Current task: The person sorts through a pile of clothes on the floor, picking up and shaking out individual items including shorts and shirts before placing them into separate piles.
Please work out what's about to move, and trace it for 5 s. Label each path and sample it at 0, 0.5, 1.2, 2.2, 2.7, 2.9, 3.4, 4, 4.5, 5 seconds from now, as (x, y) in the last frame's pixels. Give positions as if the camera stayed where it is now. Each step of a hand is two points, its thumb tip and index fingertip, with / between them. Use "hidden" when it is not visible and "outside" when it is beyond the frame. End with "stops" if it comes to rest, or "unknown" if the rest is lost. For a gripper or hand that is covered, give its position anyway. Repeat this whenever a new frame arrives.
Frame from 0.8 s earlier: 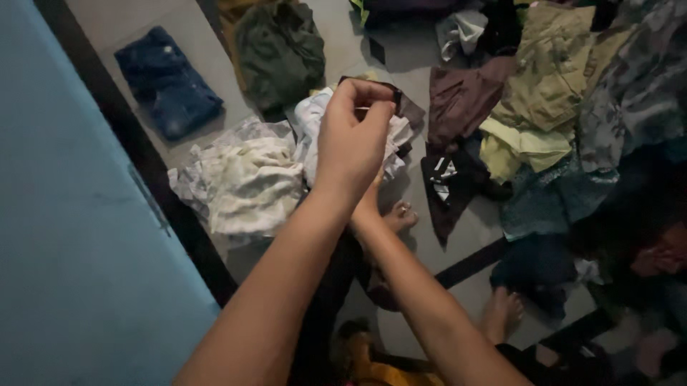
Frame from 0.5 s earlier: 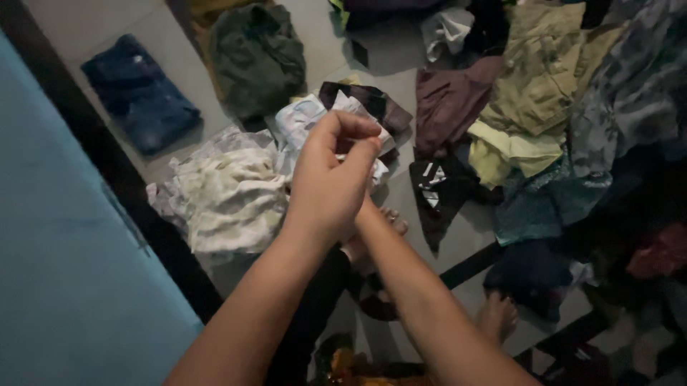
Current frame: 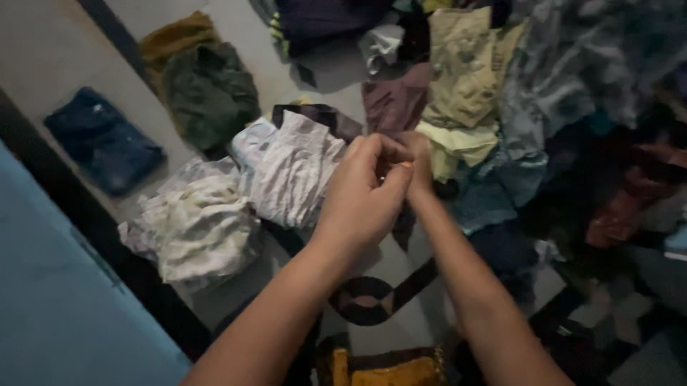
khaki shorts: (465, 70) (474, 57) (598, 199) (533, 269) (552, 245) (567, 238) (559, 238) (559, 219) (566, 237) (558, 277)
left hand: (406, 166)/(402, 158) (490, 175)/(482, 165) (509, 158)/(468, 136) (561, 202)/(582, 168) (513, 205)/(507, 182) (499, 202)/(495, 182) (491, 179)/(492, 161) (500, 121)/(494, 116) (515, 108)/(503, 113) (656, 217)/(637, 199)
right hand: (394, 148)/(398, 141) (479, 94)/(486, 98) outside (603, 218)/(616, 177) (655, 197)/(645, 183) outside/(674, 192) outside outside outside (596, 197)/(609, 169)

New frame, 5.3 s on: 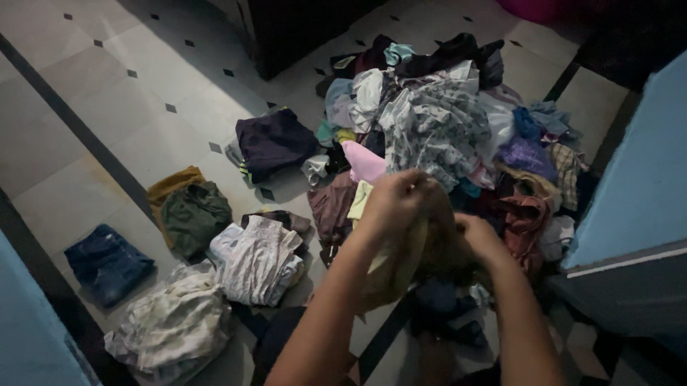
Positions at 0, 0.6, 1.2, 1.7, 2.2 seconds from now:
khaki shorts: (419, 247) (460, 228) (422, 237) (419, 239) (440, 232)
left hand: (429, 188)/(431, 184) (370, 150)/(374, 156) (420, 176)/(429, 177) (417, 172)/(428, 174) (437, 184)/(444, 180)
right hand: (444, 235)/(440, 223) (553, 205)/(550, 202) (447, 187)/(452, 187) (440, 187)/(441, 185) (461, 196)/(462, 162)

